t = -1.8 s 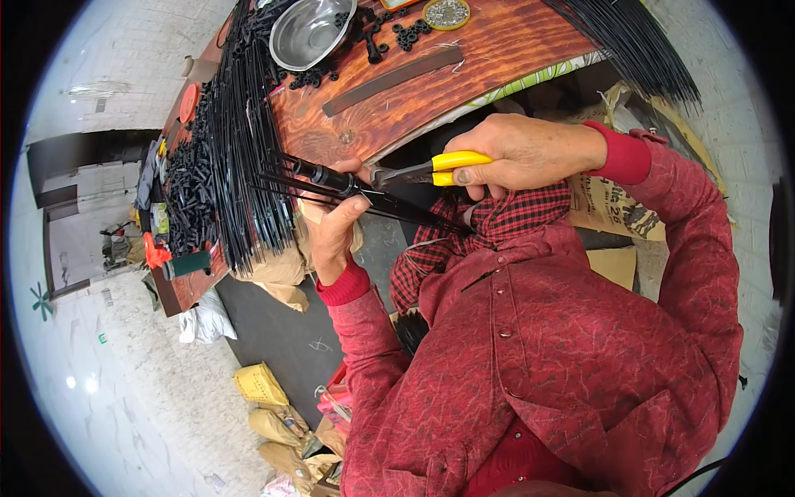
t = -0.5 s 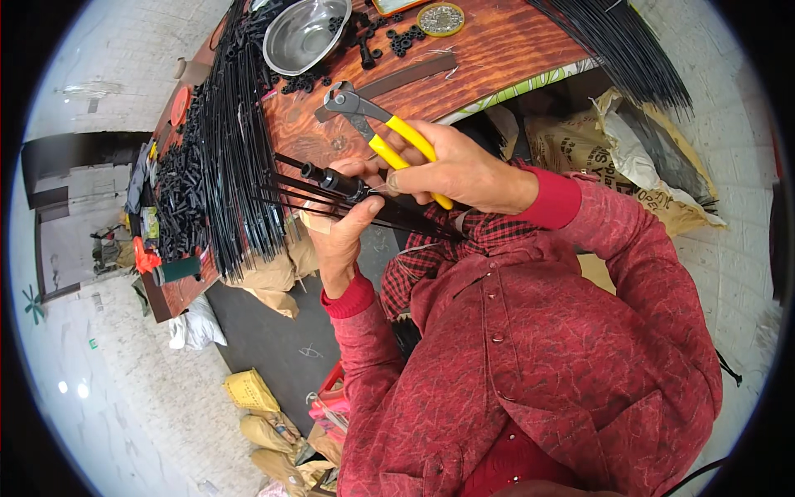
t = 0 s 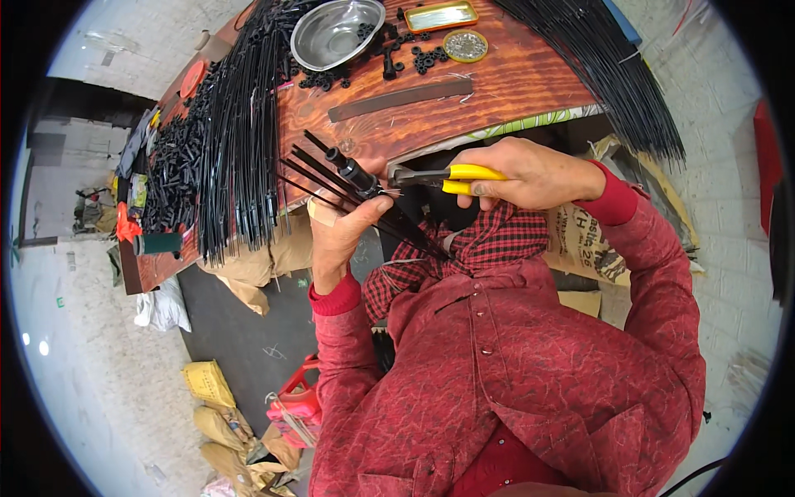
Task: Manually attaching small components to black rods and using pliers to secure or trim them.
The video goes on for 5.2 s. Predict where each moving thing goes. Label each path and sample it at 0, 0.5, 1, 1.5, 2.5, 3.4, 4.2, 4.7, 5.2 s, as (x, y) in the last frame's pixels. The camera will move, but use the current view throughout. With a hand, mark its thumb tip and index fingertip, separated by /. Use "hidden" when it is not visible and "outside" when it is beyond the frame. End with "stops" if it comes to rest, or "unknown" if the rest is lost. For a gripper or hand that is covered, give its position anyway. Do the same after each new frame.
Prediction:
yellow-handled pliers: (450, 179) (450, 177) (450, 178) (456, 213) (455, 201) (457, 200) (452, 186) (459, 194) (457, 193)
left hand: (388, 203)/(373, 159) (393, 207)/(384, 176) (394, 205)/(385, 171) (393, 218)/(387, 185) (394, 216)/(392, 181) (403, 211)/(404, 179) (396, 206)/(393, 171) stops
right hand: (476, 191)/(456, 188) (495, 176)/(457, 170) (495, 175)/(452, 167) (476, 236)/(480, 240) (484, 182)/(489, 226) (490, 190)/(493, 223) (492, 207)/(479, 161) (491, 213)/(478, 219) (488, 207)/(469, 210)

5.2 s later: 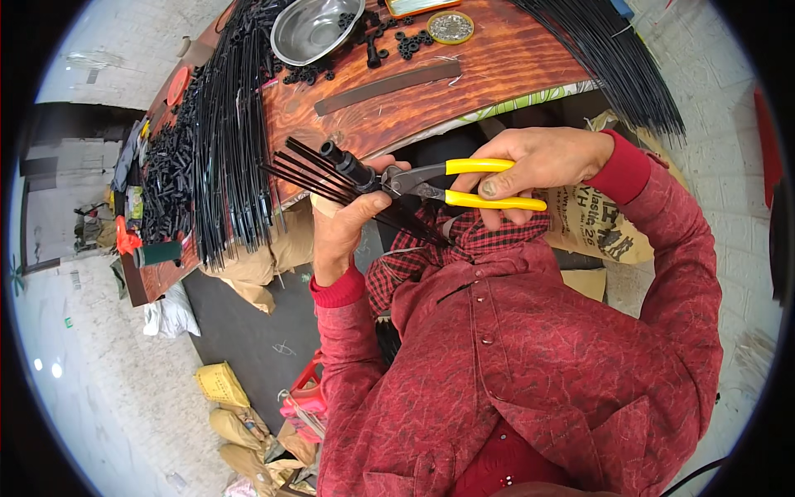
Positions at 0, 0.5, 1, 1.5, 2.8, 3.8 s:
yellow-handled pliers: (448, 181) (437, 190) (451, 166) (454, 142) (441, 13) (405, 104)
black umbrella rib assembly: (375, 195) (369, 199) (368, 193) (367, 182) (354, 167) (378, 174)
left hand: (390, 200)/(384, 160) (376, 201)/(374, 162) (357, 190)/(363, 146) (348, 169)/(369, 134) (332, 159)/(355, 136) (368, 157)/(377, 133)
right hand: (482, 196)/(462, 198) (456, 198)/(459, 220) (466, 180)/(461, 189) (465, 166)/(460, 173) (447, 24)/(455, 19) (388, 136)/(374, 142)

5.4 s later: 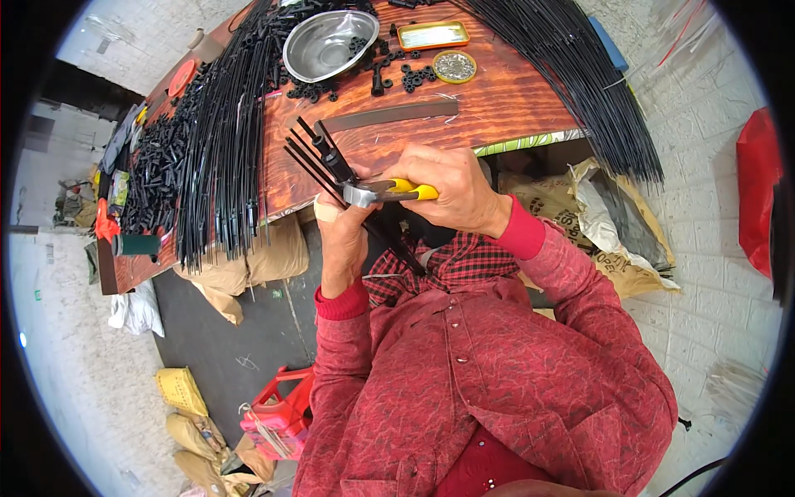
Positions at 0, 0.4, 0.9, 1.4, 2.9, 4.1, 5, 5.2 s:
yellow-handled pliers: (397, 190) (408, 144) (405, 142) (406, 142) (439, 185) (440, 165) (436, 165) (442, 166)
black umbrella rib assembly: (364, 205) (368, 202) (369, 200) (371, 200) (374, 200) (373, 198) (379, 197) (380, 197)
left hand: (375, 190)/(361, 171) (378, 188)/(371, 161) (378, 196)/(369, 155) (379, 191)/(370, 154) (379, 188)/(378, 161) (376, 178)/(377, 157) (382, 177)/(372, 153) (382, 181)/(378, 147)
right hand: (400, 195)/(391, 178) (384, 170)/(380, 173) (382, 167)/(380, 174) (383, 170)/(378, 172) (447, 200)/(455, 208) (443, 180)/(460, 179) (439, 181)/(462, 165) (444, 185)/(469, 188)

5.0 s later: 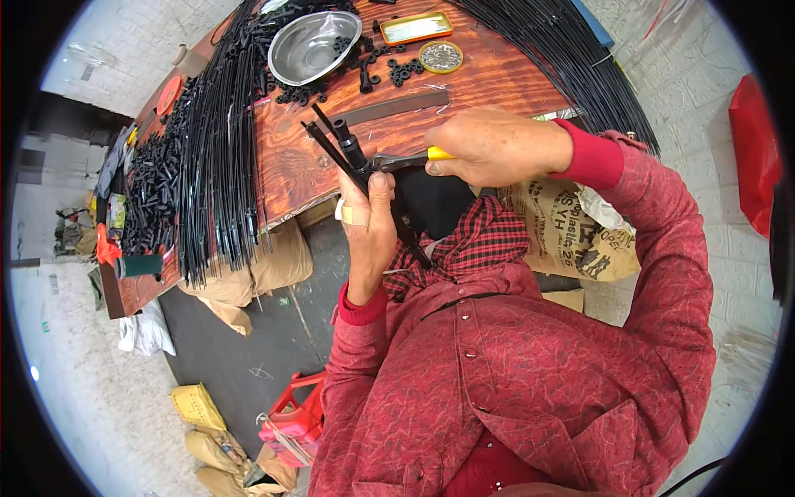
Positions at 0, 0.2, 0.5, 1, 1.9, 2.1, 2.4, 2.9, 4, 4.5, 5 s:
yellow-handled pliers: (430, 155) (437, 156) (441, 160) (445, 164) (439, 158) (438, 163) (445, 185) (410, 180) (416, 191) (488, 105) (495, 101)
black umbrella rib assembly: (376, 194) (377, 194) (381, 191) (382, 193) (376, 185) (377, 190) (379, 206) (342, 204) (360, 206) (369, 200) (395, 140)
left hand: (377, 173)/(365, 150) (377, 177)/(370, 144) (382, 178)/(376, 150) (382, 180)/(377, 151) (377, 173)/(360, 144) (379, 183)/(355, 157) (388, 194)/(359, 163) (338, 189)/(342, 158) (366, 199)/(364, 174) (386, 209)/(392, 202) (400, 175)/(391, 158)
right hand: (435, 171)/(456, 154) (440, 175)/(466, 175) (441, 177)/(464, 184) (437, 181)/(460, 195) (435, 181)/(458, 189) (431, 189)/(448, 196) (430, 205)/(456, 208) (399, 196)/(416, 207) (402, 199)/(419, 209) (485, 118)/(495, 102) (476, 133)/(473, 128)

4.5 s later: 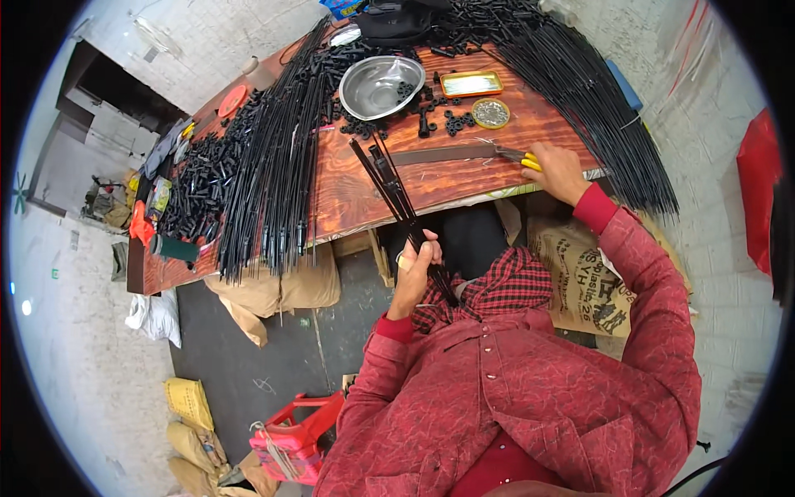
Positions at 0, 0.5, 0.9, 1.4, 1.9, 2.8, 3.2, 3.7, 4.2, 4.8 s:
black umbrella rib assembly: (415, 231) (452, 178) (310, 221) (276, 207) (480, 216) (470, 224) (459, 210) (476, 208) stops
left hand: (429, 242)/(435, 237) (452, 207)/(446, 192) (315, 202)/(321, 195) (261, 219)/(276, 197) (431, 225)/(440, 212) (452, 275)/(472, 270) (453, 280)/(479, 289) (235, 199)/(225, 196) (243, 196)/(233, 197) (264, 185)/(255, 183)
right hand: (525, 171)/(534, 157) (515, 183)/(513, 178) (479, 301)/(477, 292) (457, 320)/(445, 310) (557, 194)/(523, 181) (428, 220)/(447, 251) (430, 207)/(449, 238) (444, 209)/(462, 239) (447, 209)/(462, 237) (441, 208)/(457, 236)

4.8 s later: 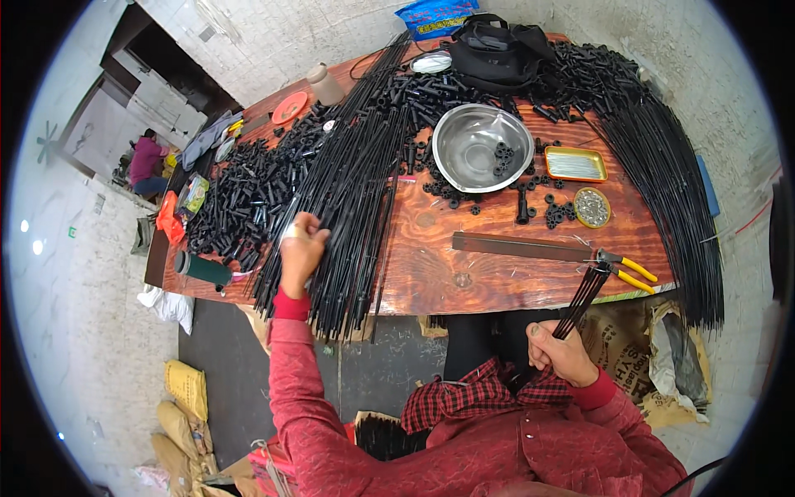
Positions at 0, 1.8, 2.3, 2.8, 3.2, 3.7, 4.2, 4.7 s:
black umbrella rib assembly: (562, 333) (564, 330) (568, 327) (568, 326) (565, 326) (565, 330) (560, 316) (546, 325)
bundle of long black rods: (328, 193) (338, 181) (331, 191) (331, 200) (328, 201) (327, 203) (353, 205) (353, 205)
left hand: (322, 232)/(312, 227) (369, 220)/(365, 211) (372, 219)/(366, 207) (308, 217)/(290, 207) (295, 214)/(286, 210) (298, 216)/(287, 213) (321, 208)/(312, 187) (570, 307)/(561, 267)
right hand: (533, 326)/(540, 354) (538, 323)/(537, 353) (539, 323)/(545, 351) (539, 321)/(547, 349) (537, 321)/(545, 348) (539, 323)/(544, 351) (533, 315)/(540, 344) (525, 324)/(520, 342)

